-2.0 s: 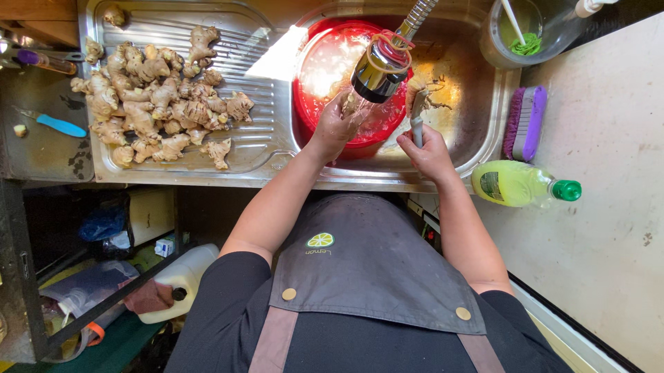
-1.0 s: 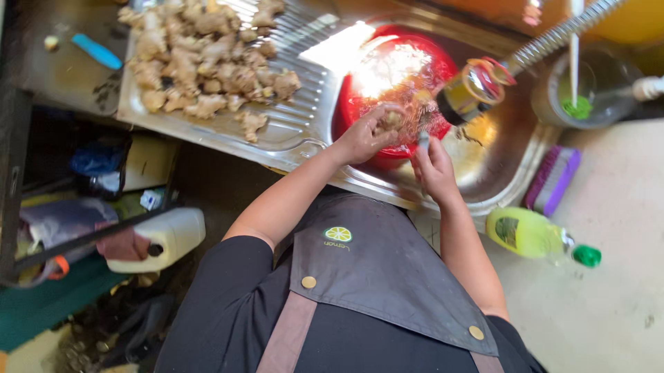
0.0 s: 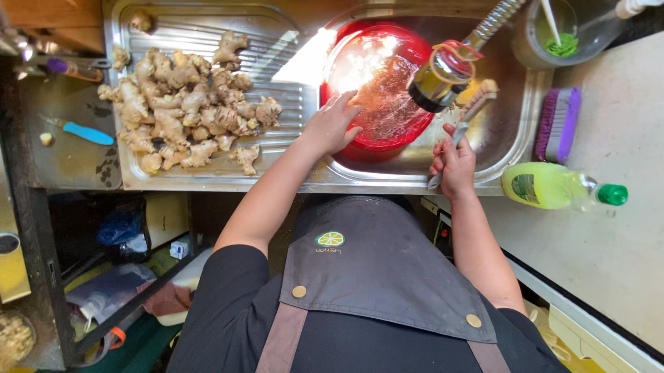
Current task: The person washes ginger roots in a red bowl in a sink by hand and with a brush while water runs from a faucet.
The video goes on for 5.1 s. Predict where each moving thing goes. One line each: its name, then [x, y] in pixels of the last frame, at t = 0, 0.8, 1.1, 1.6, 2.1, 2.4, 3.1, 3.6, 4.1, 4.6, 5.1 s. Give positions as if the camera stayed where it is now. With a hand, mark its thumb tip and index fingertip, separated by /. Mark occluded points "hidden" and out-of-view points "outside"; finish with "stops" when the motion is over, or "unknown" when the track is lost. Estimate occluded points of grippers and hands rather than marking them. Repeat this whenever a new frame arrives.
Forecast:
grey-handled scrub brush: [462, 126] [451, 127] [408, 124] [379, 130] [404, 101] [409, 92] [418, 99] [422, 98] [416, 100] [443, 89] [411, 91]
ginger root piece: hidden hidden [366, 113] [348, 95] [371, 93] [385, 91] [361, 89] [371, 87] [365, 89] [367, 93] [368, 77]
left hand: [358, 131]/[358, 109] [391, 103]/[391, 78] [369, 90]/[377, 71] [357, 66]/[374, 59] [386, 80]/[390, 71] [377, 75]/[384, 61] [374, 62]/[375, 44] [371, 61]/[385, 65] [390, 76]/[398, 80] [375, 82]/[375, 72] [385, 69]/[379, 49]
right hand: [446, 140]/[444, 127] [446, 140]/[433, 132] [412, 140]/[414, 101] [382, 144]/[384, 101] [403, 123]/[408, 81] [408, 113]/[411, 69] [420, 111]/[417, 96] [420, 109]/[424, 108] [422, 105]/[426, 106] [435, 99]/[439, 100] [415, 108]/[408, 90]

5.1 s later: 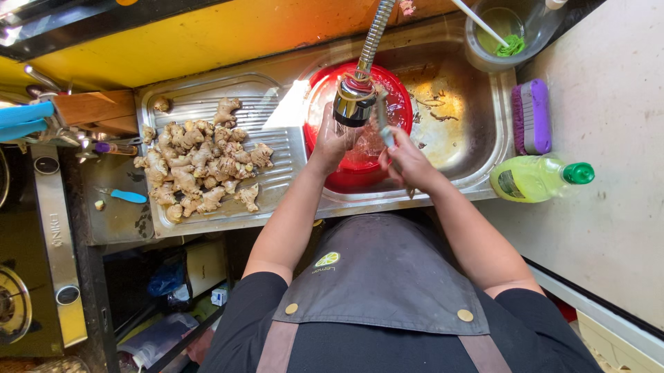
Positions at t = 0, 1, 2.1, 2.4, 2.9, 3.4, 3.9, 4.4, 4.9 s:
grey-handled scrub brush: [386, 135] [362, 160] [406, 131] [399, 115] [423, 116] [393, 130] [401, 121] [420, 116] [400, 119]
ginger root piece: [343, 128] [329, 104] [355, 126] [355, 126] [356, 125] [356, 130] [348, 132] [345, 126] [367, 135]
left hand: [355, 121]/[350, 104] [327, 114]/[327, 94] [340, 109]/[349, 94] [368, 111]/[373, 96] [352, 116]/[352, 99] [354, 114]/[354, 99] [334, 119]/[340, 115] [332, 115]/[334, 104] [367, 130]/[369, 113]
right hand: [392, 148]/[385, 133] [368, 170]/[360, 137] [412, 144]/[404, 116] [399, 126]/[396, 97] [425, 131]/[419, 110] [398, 139]/[390, 122] [408, 131]/[398, 113] [416, 126]/[414, 105] [382, 134]/[387, 120]

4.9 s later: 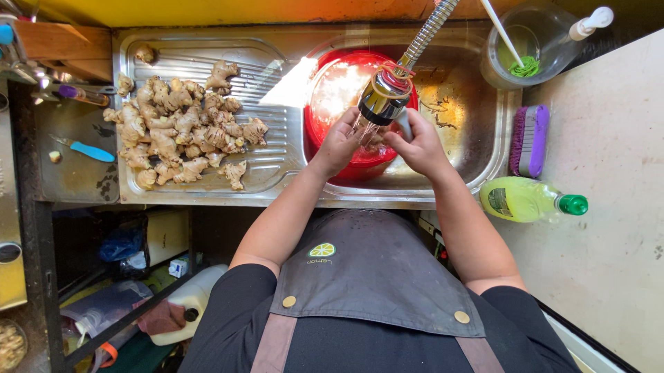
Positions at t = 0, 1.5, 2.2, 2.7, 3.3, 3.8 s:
grey-handled scrub brush: [404, 122] [383, 101] [329, 141] [396, 144] [456, 153] [456, 148]
ginger root piece: [367, 133] [344, 135] [171, 135] hidden hidden hidden
left hand: [369, 128]/[372, 110] [340, 120]/[351, 119] [163, 138]/[170, 126] [254, 131]/[245, 111] [369, 113]/[370, 97] [383, 116]/[376, 106]
right hand: [384, 134]/[390, 120] [369, 114]/[361, 114] [319, 156]/[310, 144] [382, 151]/[376, 141] [441, 153]/[428, 143] [442, 149]/[428, 142]

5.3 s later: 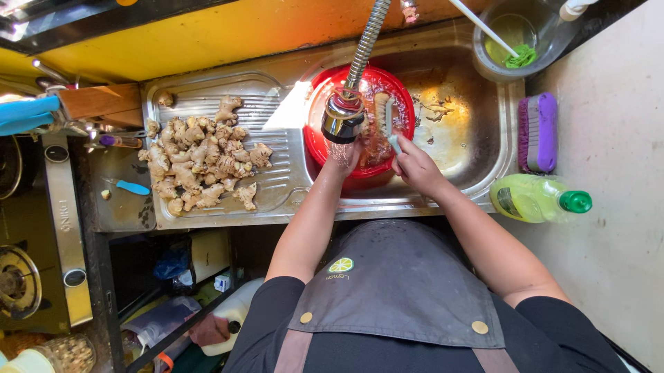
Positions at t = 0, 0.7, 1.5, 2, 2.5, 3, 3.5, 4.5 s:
grey-handled scrub brush: [393, 140] [370, 128] [366, 129] [394, 130] [382, 135] [369, 160] [383, 148] [380, 150]
ginger root piece: [351, 147] hidden hidden [340, 144] [348, 135] [345, 134] [341, 133] [331, 145]
left hand: [358, 120]/[358, 112] [364, 119]/[365, 106] [347, 111]/[353, 106] [330, 121]/[343, 119] [359, 120]/[357, 119] [346, 108]/[354, 93] [332, 113]/[344, 100] [331, 139]/[338, 135]
right hand: [399, 153]/[390, 132] [369, 140]/[368, 100] [382, 147]/[369, 119] [403, 142]/[393, 119] [385, 156]/[382, 125] [376, 171]/[367, 140] [384, 167]/[381, 131] [383, 164]/[379, 139]

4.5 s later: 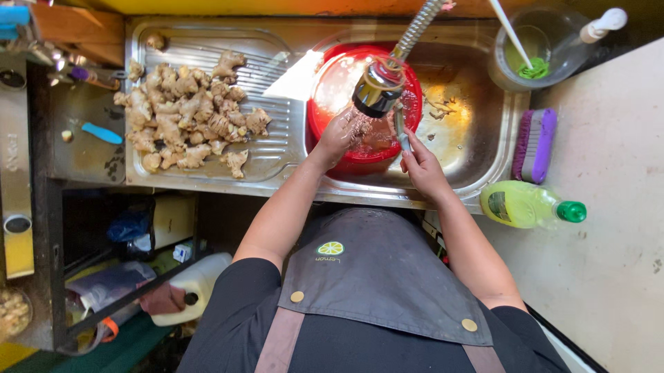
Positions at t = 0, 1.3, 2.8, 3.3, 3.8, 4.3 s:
grey-handled scrub brush: [404, 140] [481, 160] [396, 130] [412, 124] [419, 115] [424, 127]
left hand: [359, 120]/[366, 117] [364, 136]/[366, 116] [372, 82]/[386, 73] [401, 95]/[407, 92] [392, 75]/[404, 72] [396, 66]/[419, 61]
right hand: [405, 154]/[404, 129] [465, 175]/[456, 188] [396, 146]/[402, 108] [419, 139]/[419, 99] [418, 134]/[420, 97] [425, 146]/[429, 108]

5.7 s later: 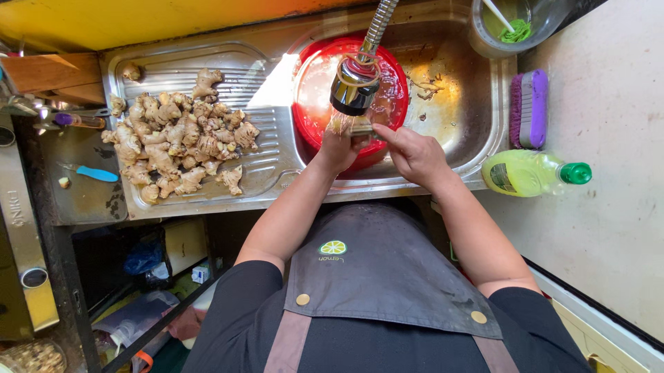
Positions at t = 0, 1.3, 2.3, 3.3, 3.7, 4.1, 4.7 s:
grey-handled scrub brush: [376, 130] [372, 139] [380, 125] [397, 126] [388, 125] [396, 119] [408, 119]
left hand: [353, 116]/[365, 115] [351, 107]/[356, 98] [355, 108]/[361, 98] [332, 93]/[351, 78] [321, 91]/[354, 80] [320, 93]/[348, 77] [333, 98]/[352, 86]
right hand: [392, 148]/[376, 127] [379, 154]/[374, 120] [401, 135]/[389, 114] [402, 142]/[396, 115] [396, 139]/[387, 114] [403, 135]/[392, 113] [412, 134]/[408, 109]

